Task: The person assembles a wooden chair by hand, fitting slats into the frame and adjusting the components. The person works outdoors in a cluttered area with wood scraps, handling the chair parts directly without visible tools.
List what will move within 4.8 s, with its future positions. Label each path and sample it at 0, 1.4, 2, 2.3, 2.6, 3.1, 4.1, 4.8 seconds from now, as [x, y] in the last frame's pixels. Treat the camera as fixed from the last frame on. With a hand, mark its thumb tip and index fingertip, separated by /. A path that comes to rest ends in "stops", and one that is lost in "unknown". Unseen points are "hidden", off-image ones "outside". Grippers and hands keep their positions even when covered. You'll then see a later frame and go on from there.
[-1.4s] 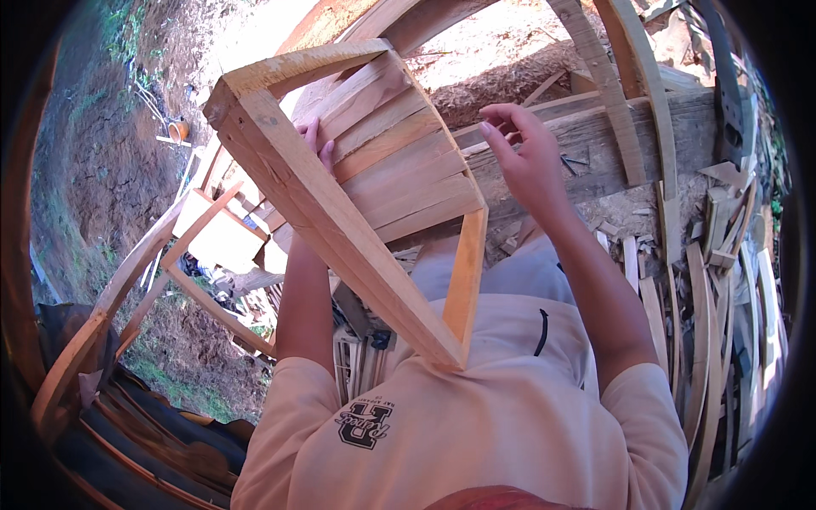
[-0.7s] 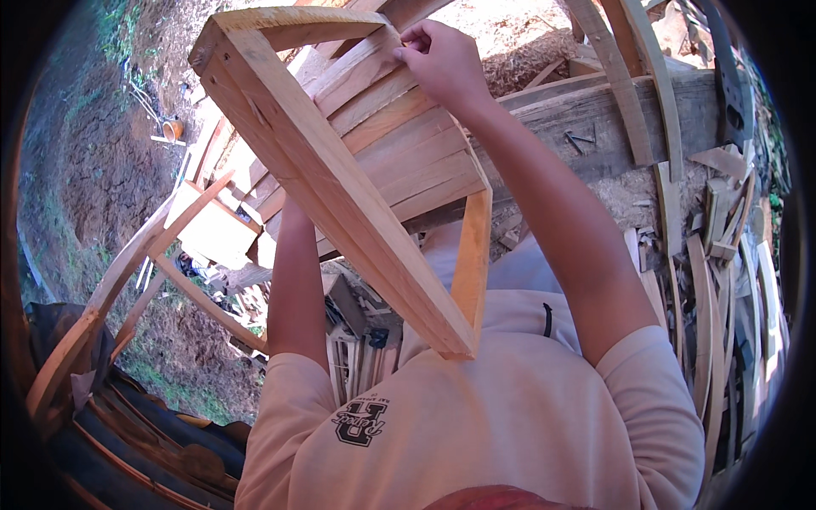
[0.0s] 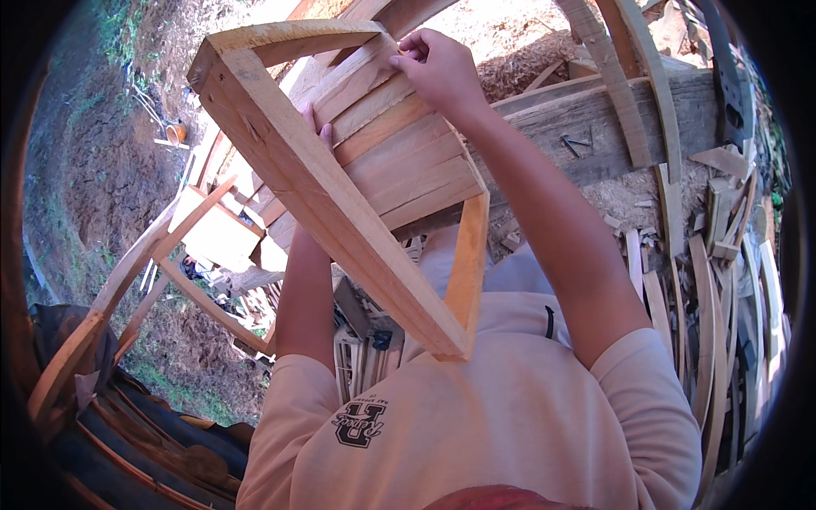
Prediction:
pale wooden slat: [329, 97] [318, 100] [322, 102] [330, 93] [294, 122] [287, 150] [322, 113] [309, 129]
small metal nail: hidden [573, 142] [574, 148] [563, 106] [529, 89] [501, 58] hidden hidden
left hand: [327, 126]/[311, 107] [287, 71]/[277, 72] [301, 74]/[280, 71] [305, 76]/[283, 69] [320, 66]/[292, 60] [306, 78]/[291, 76] [302, 89]/[275, 85] [270, 179]/[252, 178]
right hand: [395, 61]/[407, 51] [588, 148]/[588, 137] [587, 152]/[586, 139] [567, 110]/[571, 103] [536, 94]/[532, 85] [508, 60]/[500, 58] [417, 81]/[409, 80] [410, 84]/[409, 84]

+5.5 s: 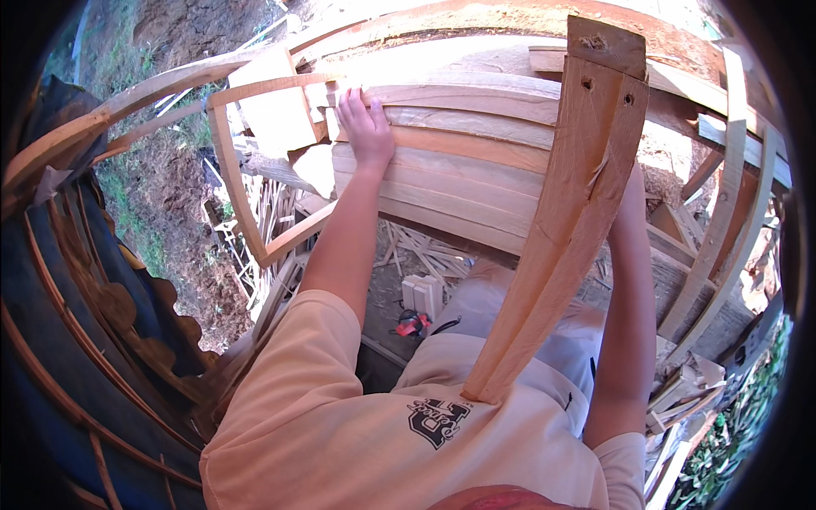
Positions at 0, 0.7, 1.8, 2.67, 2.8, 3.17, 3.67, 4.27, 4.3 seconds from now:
right hand: [590, 148]/[590, 144] [590, 148]/[594, 137] [592, 138]/[594, 141] [591, 137]/[592, 139] [591, 136]/[590, 139] [590, 135]/[590, 139] [595, 139]/[591, 134] [581, 152]/[578, 128] [582, 153]/[577, 130]

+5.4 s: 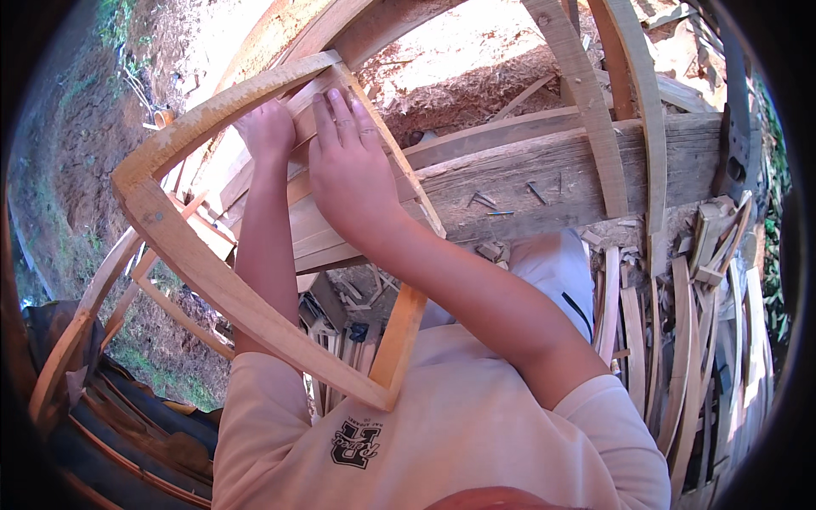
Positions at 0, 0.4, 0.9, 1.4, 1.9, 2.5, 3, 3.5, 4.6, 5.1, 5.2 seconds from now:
pale wooden slat: [287, 125] [295, 123] [296, 116] [264, 154] stops
small metal nail: hidden hidden [393, 125] [398, 95] [380, 103] [375, 96] [374, 102] [372, 87] [353, 88] stops
left hand: [272, 102]/[260, 85] [270, 103]/[264, 87] [275, 103]/[264, 88] [305, 102]/[278, 90] [346, 118]/[325, 97] [346, 116]/[321, 96] [345, 118]/[321, 95] [345, 119]/[323, 98] [350, 121]/[325, 96] [350, 121]/[332, 98] [350, 121]/[332, 98]
right hand: [323, 154]/[327, 131] [398, 177]/[396, 160] [406, 125]/[408, 123] [410, 93]/[405, 95] [390, 101]/[388, 101] [386, 95]/[383, 97] [387, 103]/[384, 105] [386, 86]/[381, 83] [365, 85]/[366, 86] stops

